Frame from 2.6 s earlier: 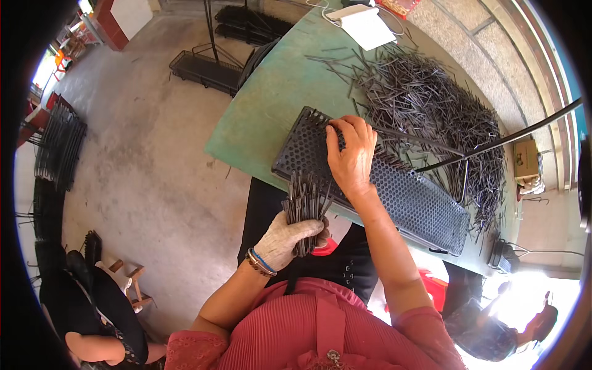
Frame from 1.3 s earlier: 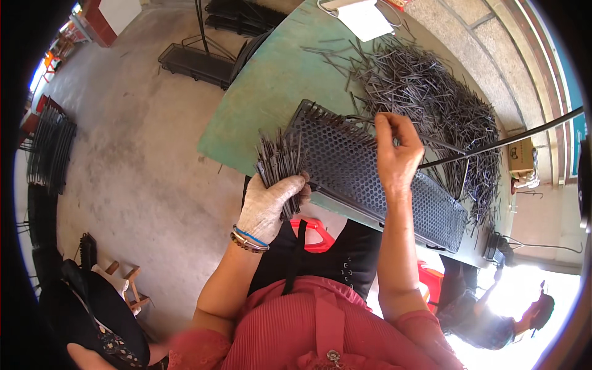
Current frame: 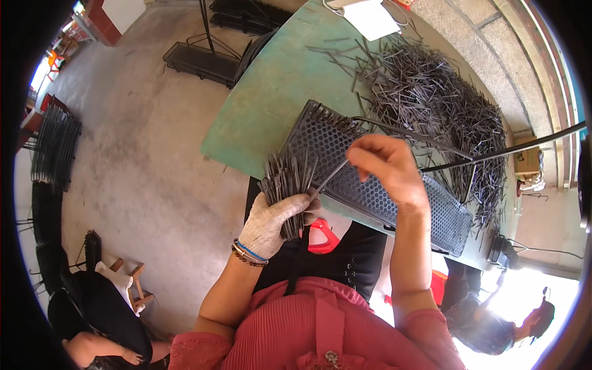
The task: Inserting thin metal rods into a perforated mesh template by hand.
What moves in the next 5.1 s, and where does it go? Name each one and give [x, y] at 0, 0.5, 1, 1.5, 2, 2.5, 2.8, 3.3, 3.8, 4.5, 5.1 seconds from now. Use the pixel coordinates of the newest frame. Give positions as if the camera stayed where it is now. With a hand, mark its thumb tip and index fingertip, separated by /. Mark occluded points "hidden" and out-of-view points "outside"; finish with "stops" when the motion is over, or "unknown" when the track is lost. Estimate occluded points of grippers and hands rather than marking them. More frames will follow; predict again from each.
bundle of thin dark metal rods: [289, 194] [311, 205] [299, 207] [303, 207] [307, 205] [299, 202] [299, 203] [299, 202] [302, 195] [301, 193] [303, 199]
thin dark metal rod: [330, 178] [334, 199] hidden hidden hidden hidden hidden hidden hidden hidden hidden
few thin dark metal rods: hidden hidden hidden hidden [328, 208] [350, 114] [338, 114] [322, 115] hidden hidden hidden
few thin dark metal rods: hidden hidden hidden hidden hidden hidden hidden hidden hidden [343, 168] [341, 118]
left hand: [304, 198]/[307, 189] [326, 222]/[328, 209] [316, 216]/[317, 202] [309, 208]/[316, 202] [323, 217]/[325, 207] [312, 209]/[314, 206] [313, 213]/[316, 209] [314, 212]/[316, 211] [320, 211]/[323, 205] [317, 205]/[319, 198] [317, 209]/[319, 205]
right hand: [350, 153]/[346, 153] [338, 181]/[333, 185] [376, 175]/[372, 169] [317, 245]/[327, 219] [333, 190]/[328, 187] [356, 111]/[357, 100] [342, 112]/[343, 101] [328, 119]/[326, 106] [327, 165]/[324, 162] [352, 152]/[353, 140] [346, 114]/[355, 104]

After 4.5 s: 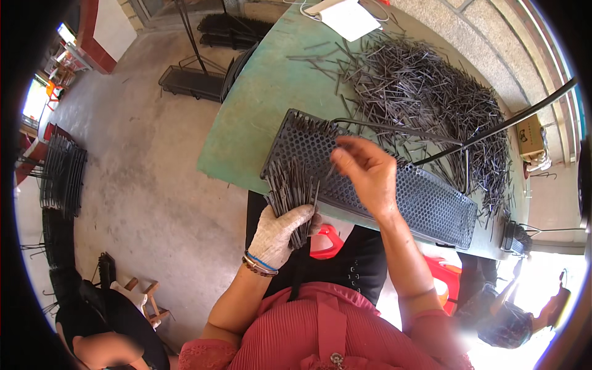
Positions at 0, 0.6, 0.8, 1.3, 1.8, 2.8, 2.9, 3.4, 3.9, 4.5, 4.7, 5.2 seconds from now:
bundle of thin dark metal rods: [291, 200] [294, 205] [297, 205] [296, 202] [302, 203] [301, 206] [301, 207] [300, 204] [296, 206] [300, 206] [296, 207] [291, 205]
few thin dark metal rods: [329, 171] [322, 122] [309, 123] hidden hidden hidden hidden hidden hidden hidden hidden hidden
few thin dark metal rods: hidden hidden hidden hidden [325, 189] [334, 125] [325, 126] hidden hidden hidden hidden hidden
few thin dark metal rods: hidden hidden hidden hidden hidden hidden hidden hidden [329, 181] [335, 130] stops
left hand: [307, 210]/[310, 203] [308, 214]/[312, 210] [314, 216]/[315, 213] [312, 218]/[317, 215] [319, 220]/[322, 216] [311, 213]/[317, 215] [312, 215]/[317, 216] [312, 215]/[317, 212] [308, 204]/[315, 210] [314, 215]/[318, 211] [311, 218]/[315, 213] [307, 216]/[311, 212]
right hand: [336, 154]/[337, 143] [327, 117]/[334, 107] [315, 127]/[320, 118] [317, 161]/[323, 156] [331, 171]/[326, 170] [338, 121]/[342, 104] [332, 127]/[332, 110] [323, 167]/[324, 167] [342, 150]/[341, 143] [339, 128]/[344, 118] [335, 133]/[339, 117] [336, 134]/[339, 121]

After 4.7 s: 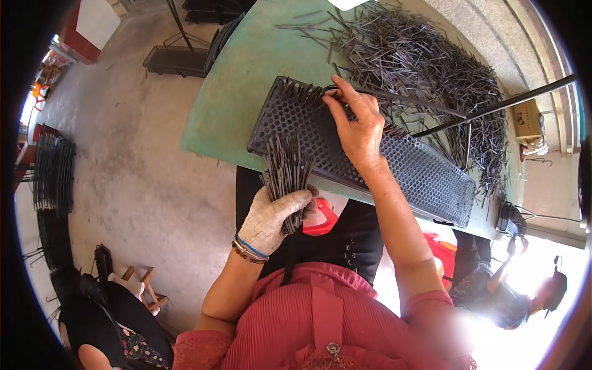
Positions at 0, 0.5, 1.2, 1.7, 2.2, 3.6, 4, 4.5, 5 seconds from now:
bundle of thin dark metal rods: [288, 182] [282, 180] [278, 179] [258, 178] [251, 185] [308, 186] [313, 184] [318, 186] [321, 186]
few thin dark metal rods: hidden hidden hidden hidden hidden hidden [336, 178] [364, 115] [348, 101]
left hand: [304, 194]/[308, 188] [299, 191]/[303, 187] [296, 192]/[297, 183] [274, 189]/[280, 187] [270, 202]/[276, 190] [323, 197]/[328, 191] [329, 198]/[332, 188] [334, 198]/[336, 185] [337, 197]/[342, 199]
right hand: [328, 101]/[333, 84] [329, 103]/[333, 88] [332, 101]/[334, 87] [305, 159]/[283, 139] [293, 165]/[281, 156] [340, 185]/[342, 176] [342, 170]/[338, 165] [373, 111]/[376, 100] [350, 99]/[356, 89]

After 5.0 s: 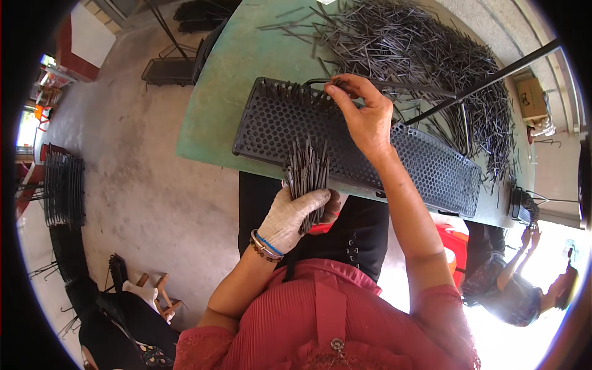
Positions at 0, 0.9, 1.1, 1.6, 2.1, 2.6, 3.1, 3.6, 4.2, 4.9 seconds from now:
few thin dark metal rods: [327, 93] [312, 92] hidden hidden hidden hidden hidden hidden hidden hidden
few thin dark metal rods: hidden hidden hidden [339, 166] [347, 99] [346, 99] [345, 100] [345, 100] [345, 101] [335, 102]
right hand: [329, 91]/[335, 80] [318, 100]/[317, 83] [336, 99]/[335, 85] [342, 144]/[338, 142] [357, 90]/[362, 83] [358, 92]/[364, 86] [354, 96]/[362, 87] [353, 98]/[361, 89] [352, 99]/[361, 90] [341, 106]/[344, 97]

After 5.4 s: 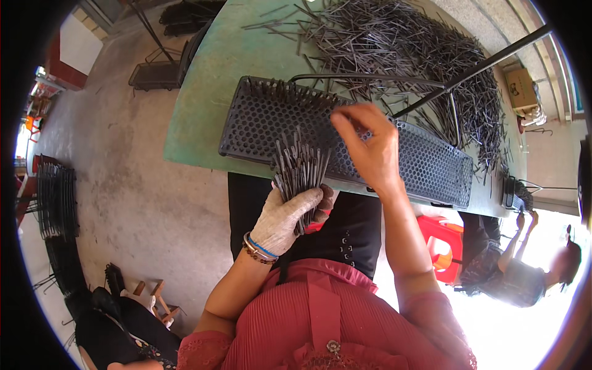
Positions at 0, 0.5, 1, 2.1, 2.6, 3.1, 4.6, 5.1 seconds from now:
bundle of thin dark metal rods: [300, 180] [308, 182] [309, 181] [309, 181] [309, 181] [281, 182] [249, 177] [253, 175]
few thin dark metal rods: hidden [352, 138] [348, 96] [331, 98] hidden hidden hidden hidden
few thin dark metal rods: hidden hidden hidden hidden hidden [289, 154] [255, 87] [251, 86]
left hand: [316, 191]/[324, 191] [323, 193]/[326, 183] [322, 192]/[330, 191] [322, 192]/[329, 192] [323, 194]/[330, 191] [299, 200]/[304, 197] [263, 187]/[274, 188] [265, 188]/[277, 187]
right hand: [334, 120]/[339, 111] [367, 121]/[363, 112] [355, 90]/[361, 82] [338, 103]/[339, 91] [332, 130]/[332, 120] [286, 135]/[285, 135] [266, 87]/[263, 76] [257, 89]/[254, 75]

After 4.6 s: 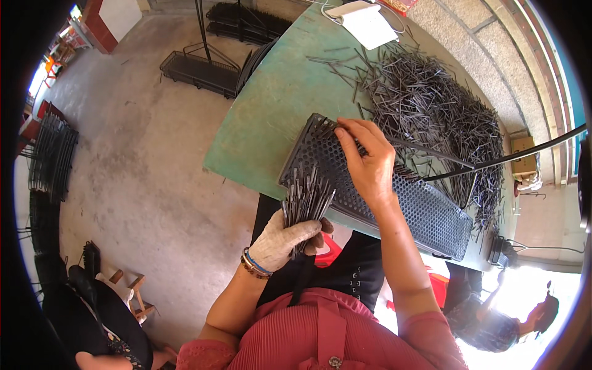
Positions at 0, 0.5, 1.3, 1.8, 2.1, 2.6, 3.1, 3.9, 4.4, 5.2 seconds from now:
few thin dark metal rods: hidden hidden hidden hidden hidden hidden [318, 184] [342, 131] [330, 132] [329, 130]
right hand: [340, 134]/[341, 123] [328, 132]/[329, 118] [331, 132]/[334, 125] [331, 123]/[334, 119] [331, 123]/[336, 120] [328, 128]/[331, 125] [319, 175]/[316, 173] [350, 127]/[353, 121] [334, 133]/[340, 118] [336, 137]/[337, 124]

